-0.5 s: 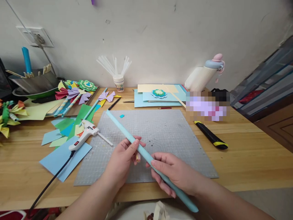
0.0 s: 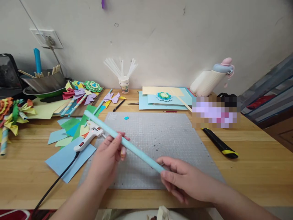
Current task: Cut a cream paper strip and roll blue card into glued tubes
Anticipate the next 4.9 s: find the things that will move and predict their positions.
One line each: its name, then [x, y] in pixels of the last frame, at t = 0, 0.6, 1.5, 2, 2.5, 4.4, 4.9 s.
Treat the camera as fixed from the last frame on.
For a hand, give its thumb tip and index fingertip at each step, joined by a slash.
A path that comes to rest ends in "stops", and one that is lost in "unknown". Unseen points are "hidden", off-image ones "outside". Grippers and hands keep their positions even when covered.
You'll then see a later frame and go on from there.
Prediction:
light blue paper tube: [130, 147] [20, 142] hidden hidden hidden hidden hidden
large light blue card sheet: [165, 102] [165, 102] [165, 102] [165, 102] [164, 101] [116, 91] [87, 99]
left hand: [126, 135]/[127, 136] [44, 147]/[39, 140] unknown
right hand: [156, 171]/[155, 173] [156, 154]/[152, 156] [159, 156]/[156, 160] [158, 130]/[155, 130] [159, 104]/[158, 97] [163, 103]/[157, 97] [154, 158]/[159, 139]

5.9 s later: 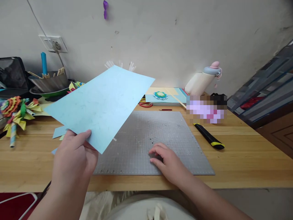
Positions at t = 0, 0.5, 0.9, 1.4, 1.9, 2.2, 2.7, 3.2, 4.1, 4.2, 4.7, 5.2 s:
large light blue card sheet: [104, 105] [113, 114] [117, 119] [117, 117] [117, 117] stops
left hand: [93, 129]/[83, 115] [105, 134]/[99, 124] [108, 137]/[102, 127] [107, 136]/[102, 126] [108, 134]/[102, 124] [108, 135]/[102, 124] [108, 134]/[103, 125] [108, 134]/[103, 124] [109, 134]/[104, 125] [108, 135]/[103, 125] [107, 134]/[103, 130] [106, 135]/[103, 132]
right hand: [152, 158]/[149, 156] [151, 155]/[151, 160] [151, 154]/[150, 159] [153, 155]/[150, 157] [153, 155]/[151, 160] [156, 150]/[154, 155] [154, 155]/[153, 161] [156, 154]/[155, 161] [158, 149]/[156, 155] [159, 145]/[158, 151] [155, 147]/[154, 151] [143, 154]/[143, 158]

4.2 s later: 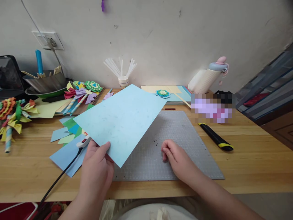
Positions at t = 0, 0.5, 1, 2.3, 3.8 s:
large light blue card sheet: [123, 121] [121, 120] [122, 121] [126, 124] [160, 127]
left hand: [109, 139]/[104, 129] [109, 138]/[104, 134] [108, 139]/[104, 137] [113, 140]/[108, 132] [114, 143]/[102, 134]
right hand: [164, 148]/[164, 155] [160, 151]/[159, 155] [147, 158]/[147, 163] [158, 144]/[155, 144] [178, 127]/[175, 122]

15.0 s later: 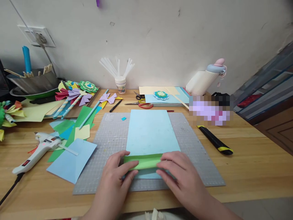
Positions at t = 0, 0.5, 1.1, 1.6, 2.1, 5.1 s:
curled green paper: [144, 162] [146, 166] [145, 161] [144, 156] [143, 155] outside
left hand: [133, 168]/[138, 163] [135, 173]/[140, 171] [136, 162]/[135, 165] [133, 155]/[132, 159] [133, 154]/[131, 151] outside/[16, 109]
right hand: [161, 166]/[157, 162] [158, 170]/[155, 174] [156, 162]/[153, 166] [158, 156]/[154, 160] [155, 154]/[152, 159] [173, 164]/[168, 164]

